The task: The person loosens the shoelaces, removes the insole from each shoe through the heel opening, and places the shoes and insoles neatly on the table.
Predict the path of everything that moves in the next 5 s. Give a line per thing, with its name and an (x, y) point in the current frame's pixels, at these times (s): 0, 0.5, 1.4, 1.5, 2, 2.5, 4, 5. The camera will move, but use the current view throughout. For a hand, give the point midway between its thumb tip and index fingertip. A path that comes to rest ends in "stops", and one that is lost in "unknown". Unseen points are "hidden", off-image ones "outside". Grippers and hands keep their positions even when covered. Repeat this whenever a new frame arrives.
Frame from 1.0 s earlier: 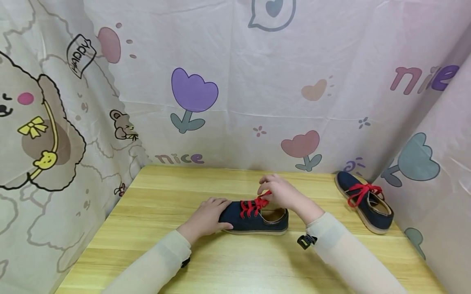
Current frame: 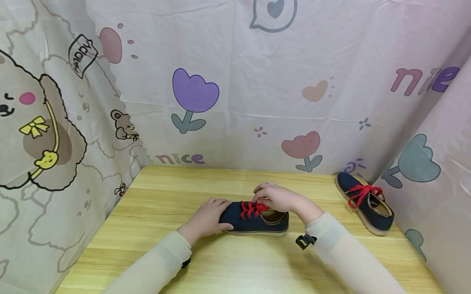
right hand: (251, 206) (252, 202) (252, 195) (250, 197) (251, 196) (254, 187) (259, 191) (287, 149)

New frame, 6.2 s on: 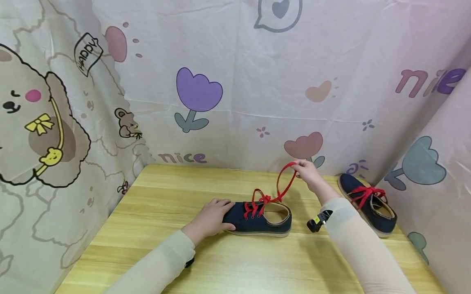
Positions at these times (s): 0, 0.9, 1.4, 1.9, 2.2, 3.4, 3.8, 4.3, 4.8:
left hand: (231, 217) (231, 217) (231, 217) (230, 217) (230, 217) (232, 206) (228, 201) (228, 198) (231, 192)
right hand: (287, 166) (280, 177) (276, 192) (272, 205) (273, 206) (276, 212) (274, 211) (274, 212) (273, 216)

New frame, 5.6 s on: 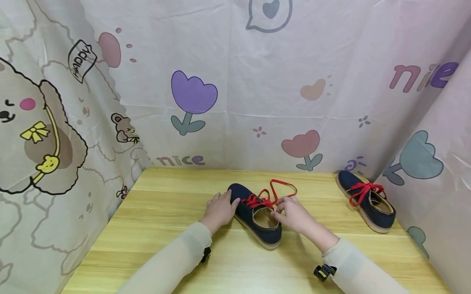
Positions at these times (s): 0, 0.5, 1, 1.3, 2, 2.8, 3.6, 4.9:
left hand: (230, 196) (234, 189) (234, 193) (235, 194) (235, 195) (240, 204) (231, 206) (235, 204)
right hand: (271, 218) (263, 222) (262, 219) (262, 220) (263, 212) (257, 208) (269, 208) (261, 204)

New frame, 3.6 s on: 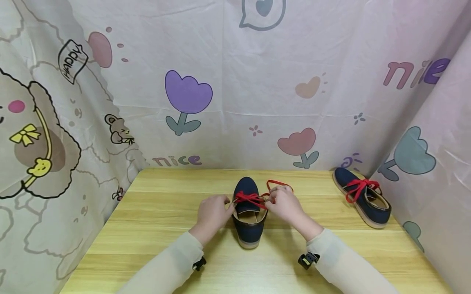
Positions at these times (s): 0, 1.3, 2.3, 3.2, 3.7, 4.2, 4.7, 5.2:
left hand: (228, 206) (232, 203) (225, 207) (225, 204) (228, 186) (232, 187) (232, 191) (228, 195)
right hand: (265, 207) (257, 203) (262, 204) (259, 207) (259, 216) (257, 222) (261, 219) (264, 215)

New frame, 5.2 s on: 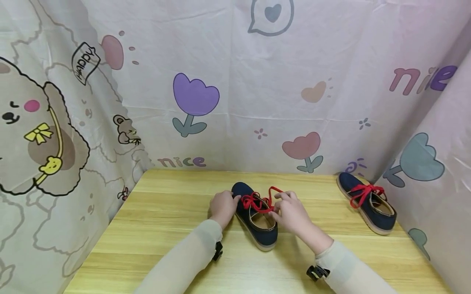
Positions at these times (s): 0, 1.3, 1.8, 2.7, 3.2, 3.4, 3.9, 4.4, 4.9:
left hand: (232, 197) (224, 198) (228, 194) (222, 206) (218, 208) (217, 206) (225, 212) stops
right hand: (269, 218) (273, 213) (279, 217) (276, 208) (275, 207) (275, 203) (266, 209) (262, 212) (261, 215)

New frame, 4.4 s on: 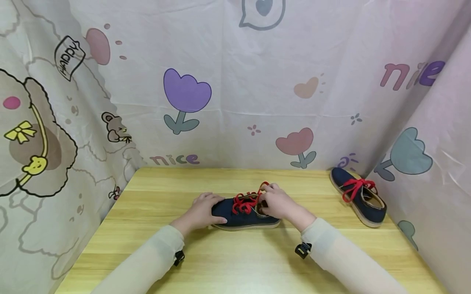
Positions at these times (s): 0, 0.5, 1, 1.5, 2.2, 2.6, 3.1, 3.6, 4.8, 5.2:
tan insole: hidden hidden hidden (262, 210) (263, 205) (263, 205) (271, 198) (281, 201) (308, 187) (307, 185)
right hand: (256, 209) (255, 212) (253, 213) (257, 205) (257, 194) (258, 199) (270, 189) (293, 191) (319, 181) (314, 182)

